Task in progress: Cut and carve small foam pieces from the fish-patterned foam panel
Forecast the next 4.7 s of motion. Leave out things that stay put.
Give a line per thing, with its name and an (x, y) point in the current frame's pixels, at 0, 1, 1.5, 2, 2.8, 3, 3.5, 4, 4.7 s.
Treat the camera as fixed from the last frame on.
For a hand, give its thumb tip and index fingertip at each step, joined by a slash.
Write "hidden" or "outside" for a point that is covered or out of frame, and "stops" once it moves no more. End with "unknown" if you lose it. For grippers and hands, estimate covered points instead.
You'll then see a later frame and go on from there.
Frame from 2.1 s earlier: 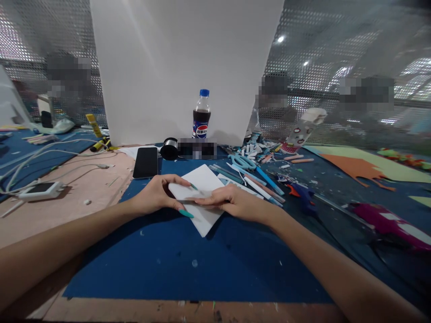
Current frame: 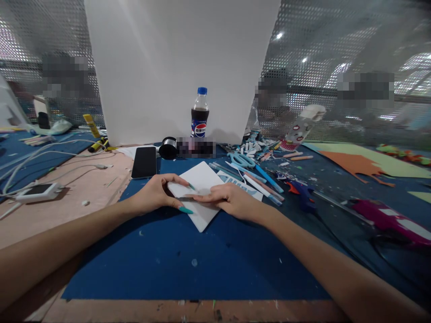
plain white foam board: (198, 195) (199, 196) (192, 203) (198, 207) (190, 199) (190, 200) (174, 209) (179, 212) (184, 206)
green craft knife: (197, 196) (196, 193) (223, 173) (220, 169) (219, 178) (219, 180) (219, 186) (219, 186) hidden
left hand: (185, 207)/(187, 187) (186, 205)/(189, 183) (168, 164)/(175, 183) (182, 191)/(184, 179) (169, 169)/(165, 163) (179, 179)/(171, 164) (174, 176)/(182, 165) (186, 184)/(193, 173) (192, 160)/(194, 152)
right hand: (213, 200)/(194, 199) (213, 197)/(197, 191) (223, 176)/(227, 180) (215, 172)/(216, 181) (206, 180)/(215, 190) (207, 180)/(210, 190) (186, 200)/(186, 202) (189, 201)/(191, 207) (192, 199)/(191, 198)

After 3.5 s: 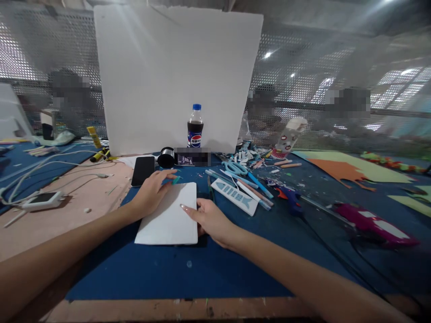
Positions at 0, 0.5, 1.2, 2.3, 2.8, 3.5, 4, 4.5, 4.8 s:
plain white foam board: (171, 214) (178, 217) (185, 210) (186, 215) (185, 216) (181, 216) (178, 217) (183, 210) (183, 211)
left hand: (171, 183)/(178, 173) (182, 191)/(188, 180) (187, 169)/(189, 161) (191, 180)/(188, 168) (190, 179)/(187, 171) (197, 185)/(191, 184) (189, 187)/(189, 191) (195, 176)/(187, 186) (192, 173)/(185, 185)

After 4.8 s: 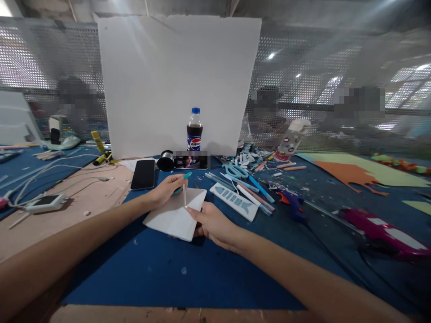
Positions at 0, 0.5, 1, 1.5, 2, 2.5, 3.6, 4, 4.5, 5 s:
plain white foam board: (177, 215) (175, 215) (175, 215) (171, 218) (171, 218) (171, 218) (171, 218) (175, 217) (169, 205) (166, 201)
green craft knife: hidden hidden hidden hidden hidden hidden (218, 212) (217, 206) (215, 200) (210, 182)
thin white foam strip: (185, 195) (181, 195) (178, 196) (180, 196) (187, 199) (184, 205) hidden hidden hidden hidden
left hand: (188, 176)/(181, 189) (186, 175)/(178, 186) (182, 173)/(173, 182) (186, 174)/(179, 184) (187, 175)/(180, 186) (188, 177)/(180, 187) (189, 182)/(185, 185) (190, 190)/(187, 181) (178, 177)/(171, 172) (178, 173)/(168, 177)
right hand: (186, 207)/(181, 205) (185, 206)/(179, 201) (184, 207)/(181, 213) (179, 206)/(180, 202) (177, 205)/(183, 216) (182, 204)/(185, 217) (220, 175)/(220, 172) (207, 205)/(200, 184) (211, 199)/(209, 187) (208, 186)/(207, 176)

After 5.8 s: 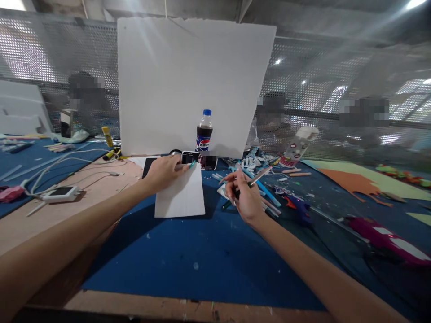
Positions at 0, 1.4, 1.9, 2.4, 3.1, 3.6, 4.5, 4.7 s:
plain white foam board: (180, 192) (184, 199) (183, 202) (182, 199) (184, 199) (187, 206) (197, 225) (200, 229)
fish-patterned foam panel: (252, 205) (252, 205) (252, 205) (252, 205) (252, 205) (242, 205) (236, 195) (237, 182)
green craft knife: (237, 194) (225, 181) (229, 185) (226, 184) (235, 175) (231, 185) (232, 183) (238, 176)
left hand: (187, 166)/(178, 168) (185, 173)/(180, 179) (187, 177)/(181, 184) (185, 170)/(181, 180) (182, 173)/(182, 174) (191, 181)/(195, 178) (209, 247)/(219, 204) (204, 258)/(223, 213)
right hand: (239, 171)/(227, 181) (213, 184)/(216, 187) (223, 177)/(218, 180) (219, 180)/(220, 194) (228, 176)/(226, 187) (229, 206)/(234, 186) (231, 195)/(235, 182) (232, 186)/(240, 170)

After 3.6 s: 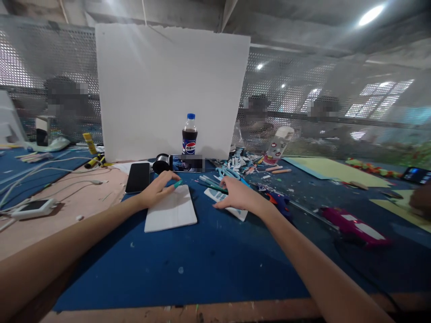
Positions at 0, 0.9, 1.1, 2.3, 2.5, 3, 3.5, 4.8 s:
plain white foam board: (171, 209) (180, 228) (183, 231) (179, 206) (180, 206) (180, 195) (152, 174) (127, 192)
fish-patterned foam panel: (226, 204) (221, 195) (221, 182) (215, 182) (214, 183) (214, 183) (213, 177) (203, 194)
green craft knife: (215, 186) (216, 183) (221, 176) (217, 178) (216, 179) (217, 180) (224, 174) (209, 220)
left hand: (176, 184)/(181, 181) (194, 248)/(204, 205) (189, 260)/(208, 213) (172, 217)/(205, 210) (192, 235)/(203, 199) (192, 220)/(202, 200) (166, 190)/(176, 175) (178, 188)/(177, 167)
right hand: (214, 205)/(219, 186) (216, 195)/(220, 182) (216, 186)/(224, 170) (210, 182)/(219, 172) (209, 182)/(219, 173) (210, 183)/(218, 174) (217, 171)/(217, 173) (204, 177)/(189, 191)

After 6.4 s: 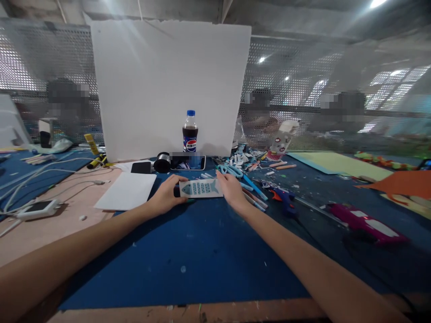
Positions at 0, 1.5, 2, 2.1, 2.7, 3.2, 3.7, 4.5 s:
fish-patterned foam panel: (201, 188) (196, 202) (201, 206) (202, 208) (197, 203) (193, 198) (194, 199) (196, 194)
green craft knife: hidden (212, 178) (211, 180) (210, 180) (216, 169) (213, 174) (217, 182) (217, 184)
left hand: (186, 197)/(187, 182) (192, 230)/(187, 202) (189, 230)/(193, 192) (190, 232)/(196, 189) unknown
right hand: (215, 170)/(219, 182) (205, 181)/(206, 183) (205, 183)/(204, 184) (204, 181)/(204, 183) (211, 173)/(216, 177) (215, 171)/(215, 180) (213, 186)/(216, 191) (217, 185)/(214, 195)

